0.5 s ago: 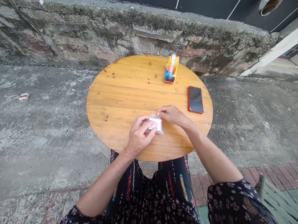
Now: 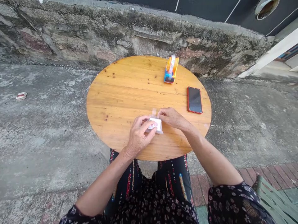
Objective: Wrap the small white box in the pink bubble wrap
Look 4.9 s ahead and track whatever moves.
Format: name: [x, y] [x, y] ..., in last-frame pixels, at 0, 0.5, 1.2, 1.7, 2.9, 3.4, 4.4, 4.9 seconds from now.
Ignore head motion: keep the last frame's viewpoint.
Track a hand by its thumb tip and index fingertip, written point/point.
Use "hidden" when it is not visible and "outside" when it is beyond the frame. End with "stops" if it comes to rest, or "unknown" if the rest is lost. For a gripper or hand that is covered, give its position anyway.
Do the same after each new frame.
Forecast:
right hand: [159, 117]/[159, 119] [154, 113]/[156, 115] [156, 114]/[155, 112] [156, 116]/[154, 108] [157, 116]/[154, 113] [158, 117]/[153, 116] stops

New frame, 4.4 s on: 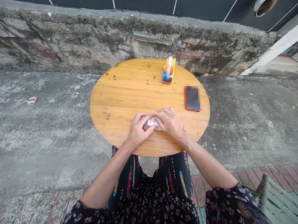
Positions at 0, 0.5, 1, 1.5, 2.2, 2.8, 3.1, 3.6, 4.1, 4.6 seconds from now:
left hand: [153, 125]/[153, 116] [153, 125]/[153, 117] [153, 124]/[153, 117] [153, 125]/[153, 117] [153, 125]/[152, 115] [153, 125]/[150, 113] [153, 125]/[150, 113] [153, 125]/[150, 113] [152, 130]/[151, 112] [153, 127]/[150, 111]
right hand: [156, 116]/[152, 116] [156, 116]/[152, 115] [167, 117]/[161, 114] [163, 120]/[154, 115] [166, 120]/[161, 109] [166, 119]/[160, 111] [160, 118]/[154, 111] [163, 116]/[158, 109] [166, 116]/[162, 109] [163, 119]/[161, 110]

